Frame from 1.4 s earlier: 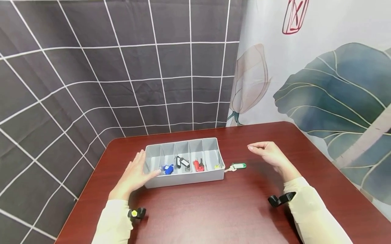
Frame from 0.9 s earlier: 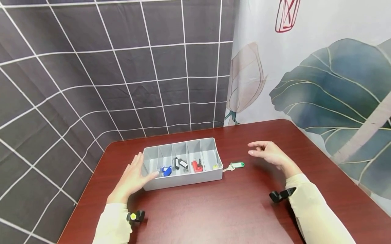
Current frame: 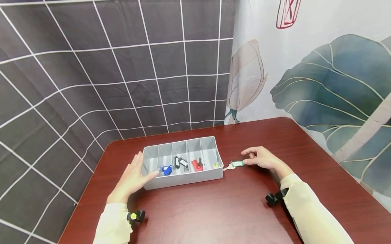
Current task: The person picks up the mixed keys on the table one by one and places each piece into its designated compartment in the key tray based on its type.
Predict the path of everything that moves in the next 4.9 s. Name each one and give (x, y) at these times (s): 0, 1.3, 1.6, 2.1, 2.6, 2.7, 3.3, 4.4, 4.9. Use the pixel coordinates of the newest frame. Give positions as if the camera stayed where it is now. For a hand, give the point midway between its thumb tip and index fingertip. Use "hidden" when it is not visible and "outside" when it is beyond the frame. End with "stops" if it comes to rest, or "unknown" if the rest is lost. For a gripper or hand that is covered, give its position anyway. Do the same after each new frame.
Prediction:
key with green tag: (235, 164) (235, 164) (235, 164) (235, 163) (235, 162) (235, 161) (235, 156) (235, 141) (227, 137)
right hand: (246, 159) (245, 164) (245, 164) (246, 165) (246, 164) (246, 163) (246, 158) (245, 144) (235, 140)

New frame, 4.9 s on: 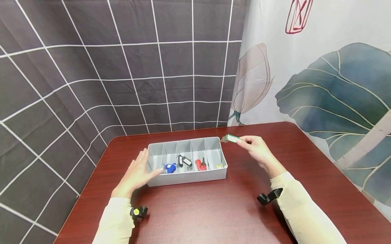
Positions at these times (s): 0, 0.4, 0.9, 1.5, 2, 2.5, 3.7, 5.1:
key with green tag: (231, 138) (219, 136) (201, 136) (182, 142) (172, 146) (164, 151) (160, 158) (159, 164)
right hand: (239, 142) (227, 140) (210, 140) (190, 145) (180, 148) (172, 150) (166, 157) (170, 152)

